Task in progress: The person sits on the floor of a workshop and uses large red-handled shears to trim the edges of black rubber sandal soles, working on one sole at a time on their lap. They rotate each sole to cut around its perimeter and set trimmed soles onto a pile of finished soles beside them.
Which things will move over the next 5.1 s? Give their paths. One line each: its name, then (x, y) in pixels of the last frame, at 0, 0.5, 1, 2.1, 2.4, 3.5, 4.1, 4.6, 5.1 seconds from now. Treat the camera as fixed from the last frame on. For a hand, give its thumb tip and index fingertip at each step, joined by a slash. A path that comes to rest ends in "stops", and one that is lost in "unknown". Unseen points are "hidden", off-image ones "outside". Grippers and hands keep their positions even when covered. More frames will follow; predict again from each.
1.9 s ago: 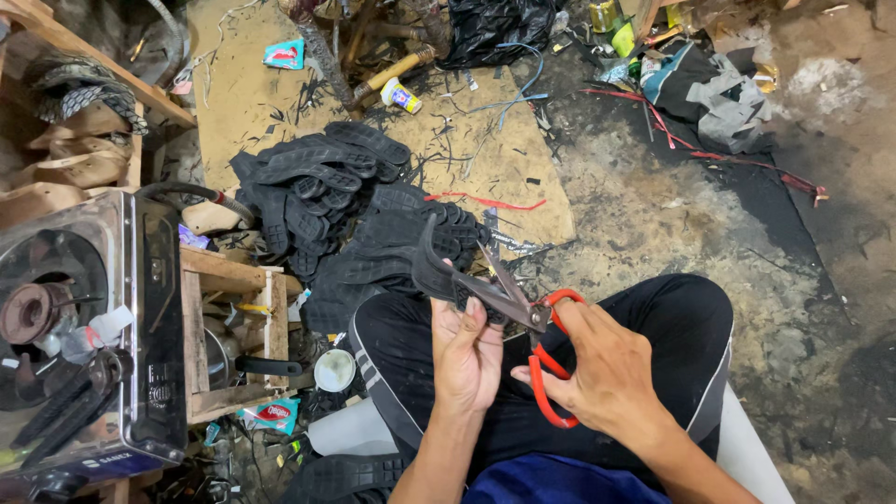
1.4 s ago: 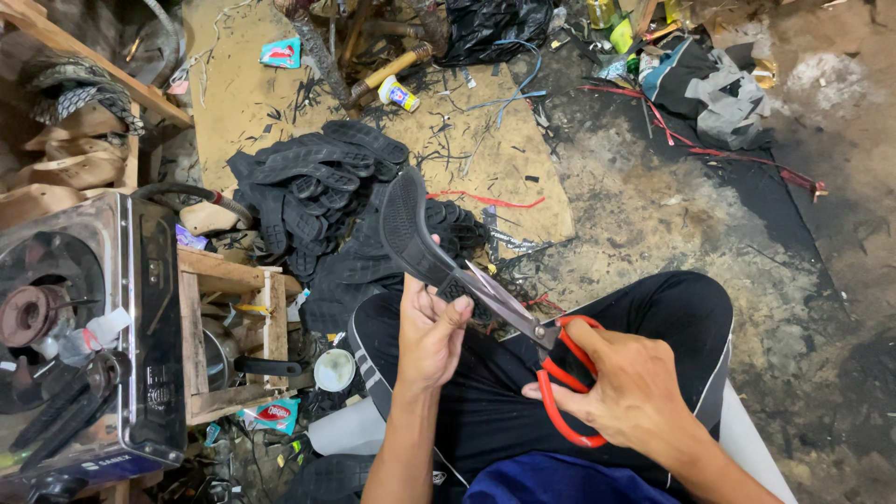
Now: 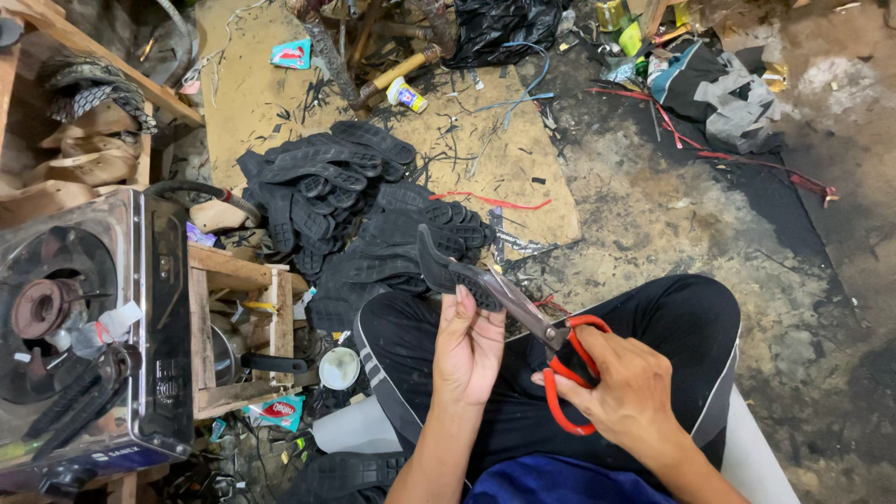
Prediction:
red-handled shears: (554, 336) (577, 338) (623, 299) (606, 308) (573, 336) (575, 332) (572, 308) (580, 313) (553, 305)
black rubber sandal sole: (456, 274) (426, 255) (499, 268) (498, 265) (469, 255) (477, 287) (506, 309) (512, 311) (361, 425)
left hand: (463, 295)/(460, 265) (459, 289)/(440, 254) (500, 281)/(488, 233) (492, 276)/(479, 235) (481, 277)/(445, 239) (479, 295)/(457, 267) (511, 323)/(495, 284) (516, 326)/(504, 289) (352, 427)/(333, 400)
right hand: (540, 380)/(576, 340) (559, 370)/(582, 361) (555, 339)/(582, 324) (553, 346)/(569, 334) (561, 370)/(582, 346) (562, 372)/(582, 336) (565, 349)/(592, 313) (574, 351)/(600, 322) (547, 330)/(556, 327)

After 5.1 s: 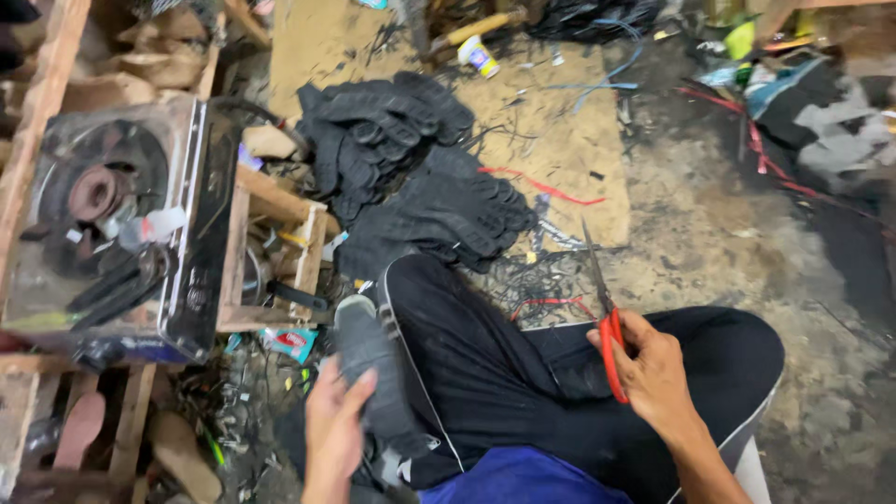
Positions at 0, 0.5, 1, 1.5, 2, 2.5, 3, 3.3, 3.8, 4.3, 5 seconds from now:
red-handled shears: (608, 311) (707, 294) (730, 276) (746, 323) (682, 382) (667, 395) (672, 387) (662, 377) (636, 364) (636, 359) (639, 355)
black rubber sandal sole: hidden hidden (514, 182) (510, 203) (514, 227) (507, 224) (572, 315) (565, 329) (556, 338) (558, 330) (566, 347)
left hand: (370, 381)/(355, 350) (428, 278)/(429, 259) (550, 170)/(529, 174) (516, 218)/(503, 210) (543, 278)/(532, 245) (542, 280)/(495, 203) (556, 289)/(536, 243) (544, 286)/(537, 252) (537, 285)/(526, 248) (543, 298)/(536, 261) (558, 319)/(554, 286)
right hand: (595, 335)/(604, 335) (682, 304)/(686, 300) (700, 271)/(714, 267) (729, 328)/(737, 328) (659, 417)/(689, 423) (662, 441)/(685, 389) (634, 420)/(655, 400) (640, 417)/(673, 388) (622, 411)/(661, 362) (618, 408)/(664, 371) (626, 406)/(668, 366)

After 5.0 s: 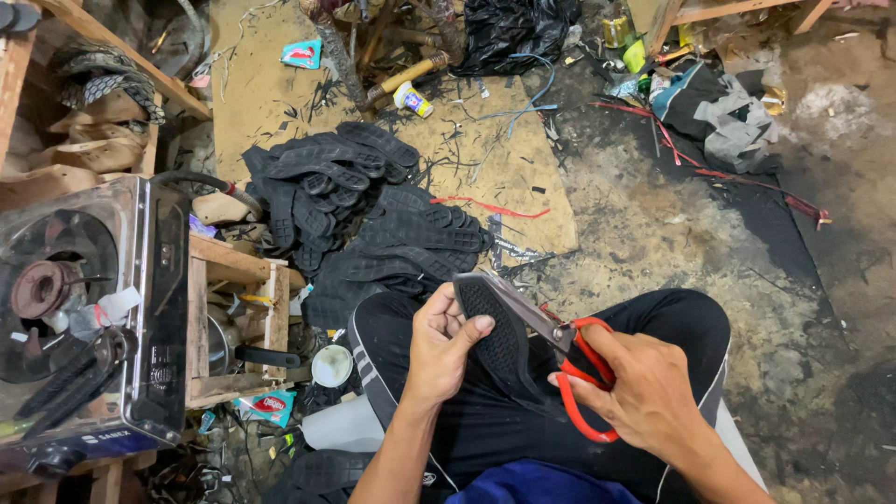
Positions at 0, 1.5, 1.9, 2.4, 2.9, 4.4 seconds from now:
red-handled shears: (561, 335) (613, 326) (595, 332) (545, 326) (546, 336) (532, 348)
black rubber sandal sole: (501, 340) (474, 320) (425, 276) (426, 298) (420, 283) (425, 278)
left hand: (489, 317)/(483, 289) (473, 308)/(469, 289) (457, 291)/(422, 243) (462, 305)/(425, 263) (465, 300)/(434, 257) (463, 314)/(424, 249)
right hand: (558, 380)/(585, 339) (620, 375)/(640, 326) (587, 363)/(585, 363) (527, 387)/(563, 326) (534, 396)/(563, 328) (520, 407)/(546, 341)

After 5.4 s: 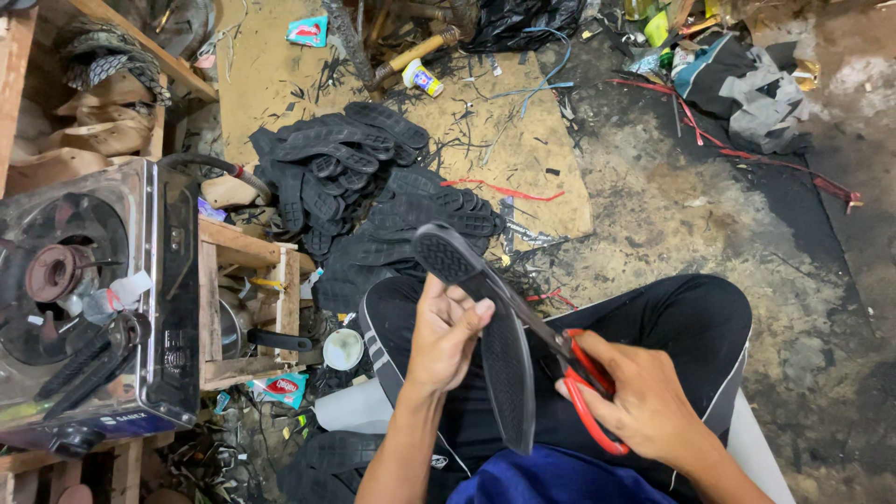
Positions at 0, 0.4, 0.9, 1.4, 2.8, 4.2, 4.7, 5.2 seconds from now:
red-handled shears: (563, 350) (561, 326) (573, 359) (563, 315) (611, 339) (563, 319) (577, 333) (566, 335)
black rubber sandal sole: (493, 322) (514, 327) (483, 322) (527, 339) (503, 302) (451, 263) (436, 231) (431, 232)
left hand: (489, 307)/(473, 260) (510, 317)/(494, 259) (462, 287)/(454, 255) (509, 308)/(504, 279) (483, 308)/(511, 271) (487, 288)/(461, 248) (478, 284)/(459, 240) (477, 284)/(457, 242)
right hand: (561, 388)/(574, 350) (565, 368)/(580, 330) (571, 395)/(590, 363) (559, 358)/(588, 314) (621, 386)/(642, 333) (541, 375)/(585, 314) (560, 387)/(594, 333) (555, 391)/(588, 331)

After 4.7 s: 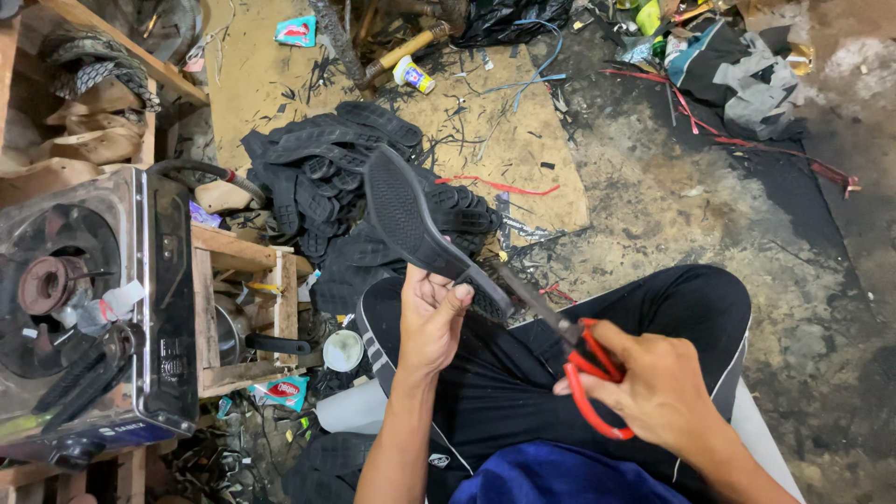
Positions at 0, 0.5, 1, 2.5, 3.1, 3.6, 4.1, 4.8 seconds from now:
red-handled shears: (570, 333) (559, 336) (557, 343) (627, 306) (611, 328) (645, 328) (659, 332) (683, 293)
black rubber sandal sole: (423, 234) (418, 235) (436, 255) (569, 356) (540, 335) (525, 352) (514, 359) (584, 238)
left hand: (468, 287)/(447, 243) (467, 288)/(446, 244) (451, 291)/(446, 252) (568, 337)/(568, 340) (541, 310)/(542, 278) (540, 326)/(549, 289) (539, 334)/(553, 304) (564, 315)/(550, 252)
right hand: (554, 389)/(587, 333) (549, 394)/(581, 332) (548, 406)/(579, 344) (574, 365)/(583, 346) (585, 365)/(622, 338) (649, 368)/(681, 313) (685, 367)/(702, 316) (668, 318)/(655, 318)

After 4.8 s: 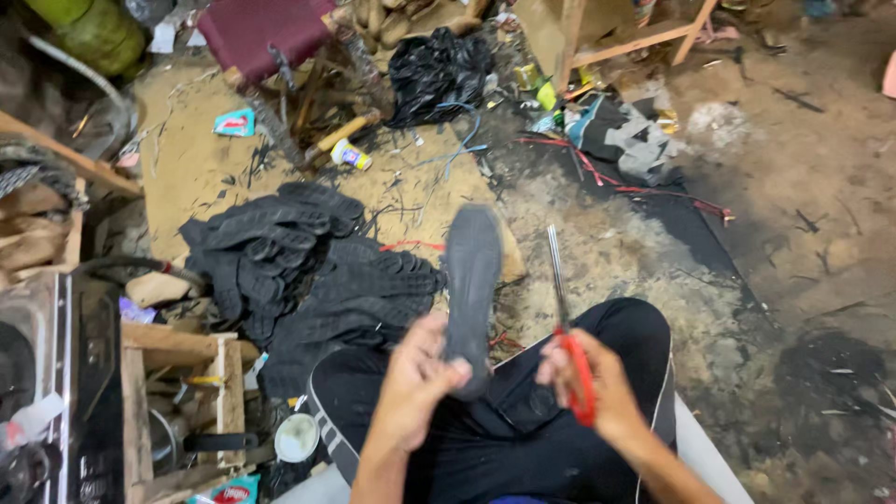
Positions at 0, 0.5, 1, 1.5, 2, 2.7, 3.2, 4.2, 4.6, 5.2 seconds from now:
red-handled shears: (564, 330) (543, 368) (552, 348) (524, 356) (512, 355) (517, 357) (524, 360) (536, 366) (512, 370) (523, 376)
black rubber sandal sole: (472, 297) (487, 349) (448, 328) (446, 355) (445, 358) (447, 365) (433, 379) (429, 400) (435, 360) (396, 327)
left hand: (462, 364)/(449, 312) (486, 357)/(469, 311) (452, 342)/(438, 297) (435, 338)/(436, 315) (439, 346)/(437, 321) (442, 356)/(442, 329) (433, 365)/(438, 331) (432, 387)/(446, 343) (403, 327)/(410, 309) (417, 335)/(399, 311)
right hand: (555, 354)/(548, 355) (528, 404)/(531, 378) (534, 379)/(533, 374) (519, 395)/(536, 353) (512, 397)/(531, 349) (517, 398)/(542, 358) (526, 402)/(551, 361) (546, 403)/(564, 357) (503, 415)/(500, 394) (511, 407)/(529, 406)

